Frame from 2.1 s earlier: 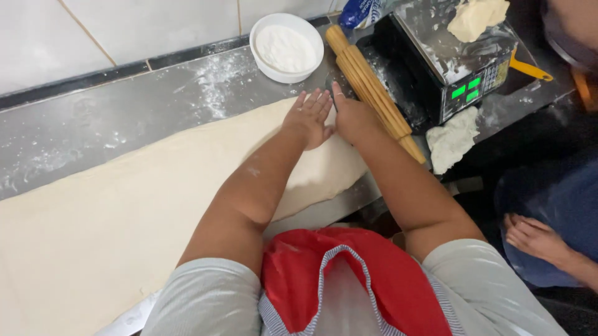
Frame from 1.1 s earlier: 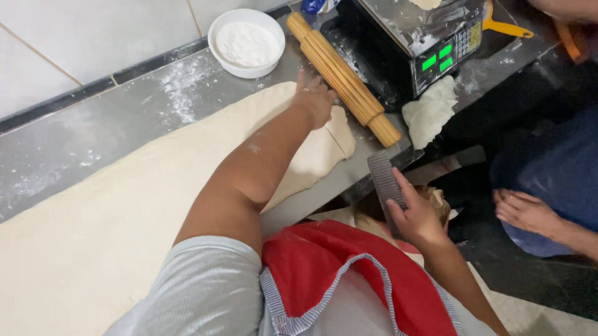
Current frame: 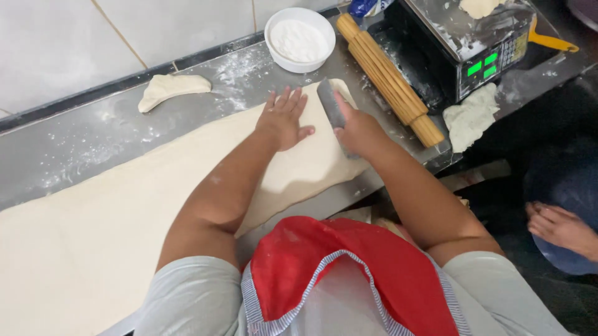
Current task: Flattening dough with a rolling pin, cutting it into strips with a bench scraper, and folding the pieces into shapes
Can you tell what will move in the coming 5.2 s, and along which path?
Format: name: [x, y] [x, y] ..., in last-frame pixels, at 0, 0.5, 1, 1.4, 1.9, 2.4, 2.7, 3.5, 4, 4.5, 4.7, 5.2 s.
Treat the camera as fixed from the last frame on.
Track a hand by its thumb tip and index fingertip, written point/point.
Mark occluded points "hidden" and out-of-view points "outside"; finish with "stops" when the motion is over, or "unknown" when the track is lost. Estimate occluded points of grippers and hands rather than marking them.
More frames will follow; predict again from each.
ridged metal bench scraper: [334, 112] [312, 102] [323, 119] [373, 205] [285, 120] [266, 117] [266, 112] [276, 154] [240, 132] [259, 171] [295, 233] [247, 162]
left hand: [314, 126]/[304, 97] [316, 130]/[304, 101] [314, 126]/[304, 97] [313, 126]/[302, 93] [273, 138]/[264, 108] [272, 141]/[265, 110] [270, 139]/[264, 109] [247, 152]/[236, 115] [236, 155]/[229, 124] [238, 154]/[228, 122] [237, 151]/[228, 120] [214, 165]/[199, 129]
right hand: [335, 131]/[337, 94] [322, 118]/[313, 87] [339, 140]/[323, 105] [386, 226]/[376, 185] [289, 131]/[285, 96] [277, 134]/[268, 101] [278, 135]/[265, 97] [283, 174]/[278, 133] [248, 146]/[238, 109] [272, 188]/[258, 150] [310, 258]/[295, 216] [258, 178]/[247, 137]

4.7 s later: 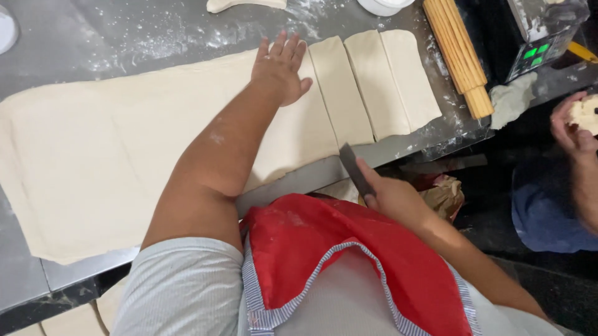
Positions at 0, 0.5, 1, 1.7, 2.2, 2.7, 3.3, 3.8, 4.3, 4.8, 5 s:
ridged metal bench scraper: [355, 172] [332, 89] [269, 77] [301, 156] [271, 125] [224, 83] [234, 106] [276, 204] [187, 98] stops
left hand: [311, 79]/[303, 43] [283, 88]/[270, 46] [270, 93]/[258, 58] [265, 80]/[258, 48] [228, 91]/[228, 56] [219, 96]/[219, 63] [219, 90]/[219, 58] [215, 86]/[209, 44] [178, 116]/[173, 77] stops
right hand: [369, 197]/[357, 156] [341, 107]/[337, 62] [275, 93]/[273, 51] [315, 183]/[305, 138] [284, 148]/[280, 97] [232, 98]/[224, 53] [240, 120]/[230, 73] [288, 227]/[273, 173] [196, 107]/[183, 59] [192, 105]/[177, 59] [192, 105]/[177, 57]

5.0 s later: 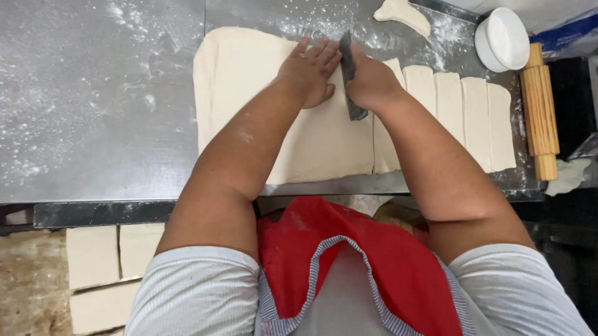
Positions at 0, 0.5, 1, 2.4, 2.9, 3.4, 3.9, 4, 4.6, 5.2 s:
ridged metal bench scraper: [349, 74] [350, 118] [381, 203] [431, 172] [328, 78] [308, 65] [308, 69] [305, 70] [302, 64] [298, 116]
left hand: [336, 86]/[341, 53] [338, 85]/[341, 50] [342, 81]/[348, 40] [279, 239]/[274, 227] [258, 188]/[250, 155] [255, 181]/[248, 143] stops
right hand: [356, 83]/[355, 42] [356, 135]/[356, 89] [396, 233]/[380, 187] [425, 194]/[428, 147] [323, 97]/[343, 50] [311, 83]/[323, 35] [317, 79]/[319, 37] [315, 83]/[317, 38] [310, 81]/[314, 32] [295, 140]/[312, 90]

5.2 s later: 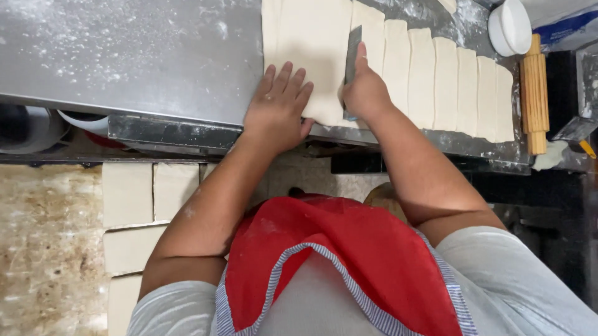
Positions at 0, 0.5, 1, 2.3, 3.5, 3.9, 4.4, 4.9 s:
ridged metal bench scraper: [352, 67] [348, 89] [371, 52] [321, 10] [315, 73] [310, 95] [434, 148] [518, 152]
left hand: [312, 121]/[309, 83] [313, 125]/[307, 88] [304, 123]/[306, 90] [295, 114]/[292, 113] [294, 118]/[290, 114] [294, 115]/[290, 112] [304, 112]/[302, 97] [353, 135]/[349, 107]
right hand: [348, 90]/[366, 44] [343, 118]/[360, 75] [364, 72]/[385, 21] [324, 29]/outside [312, 95]/[326, 43] [306, 120]/[327, 73] [436, 162]/[451, 118] [508, 162]/[539, 144]

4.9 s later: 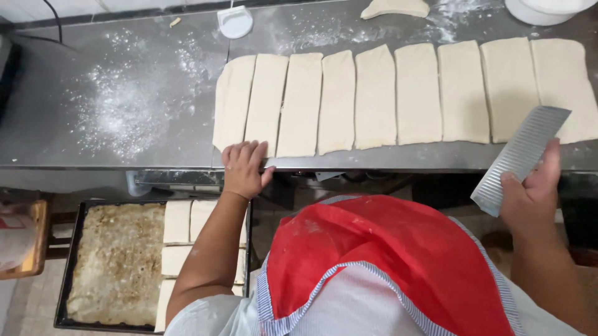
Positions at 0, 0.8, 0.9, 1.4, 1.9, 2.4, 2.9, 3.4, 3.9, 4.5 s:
ridged metal bench scraper: [520, 159] outside outside outside outside outside hidden hidden hidden hidden
dough strip with rounded corner: [234, 103] [234, 103] [234, 103] [234, 103] [234, 103] [234, 103] [234, 103] [234, 103] [240, 103] [254, 116]
left hand: [272, 165]/[262, 143] [380, 166]/[364, 136] [394, 166]/[383, 134] [458, 156]/[450, 127] [530, 158]/[527, 126] [537, 173]/[559, 140] [360, 157]/[364, 150] [301, 171]/[298, 164] [221, 155]/[221, 149] [251, 69]/[247, 52]
right hand: [509, 176]/[553, 142] outside outside outside [591, 158]/outside [593, 151]/outside unknown

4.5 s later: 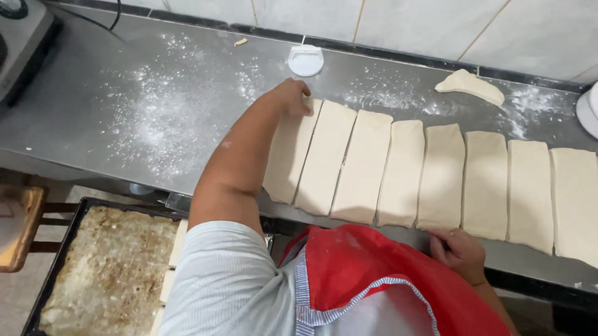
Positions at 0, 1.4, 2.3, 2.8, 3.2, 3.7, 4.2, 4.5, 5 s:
dough strip with rounded corner: [292, 151] [348, 111] [362, 82] [368, 80] [375, 88] [372, 88] [365, 88] stops
rectangular dough strip: [325, 158] [325, 158] [325, 158] [325, 158] [325, 158] [325, 158] [317, 158] [319, 160] [347, 146]
left hand: [311, 114]/[308, 93] [368, 88]/[368, 49] [328, 67]/[324, 57] [347, 83]/[348, 65] [347, 99]/[346, 91] [370, 117]/[361, 84] [323, 120]/[319, 102] [305, 167]/[295, 149] [315, 181]/[311, 171]
right hand: [434, 238]/[429, 230] [368, 177]/[365, 154] [381, 84]/[380, 71] [388, 82]/[386, 71] [398, 105]/[389, 99] [365, 119]/[367, 85] [333, 124]/[330, 100] [326, 132]/[329, 119] [376, 127]/[369, 102]

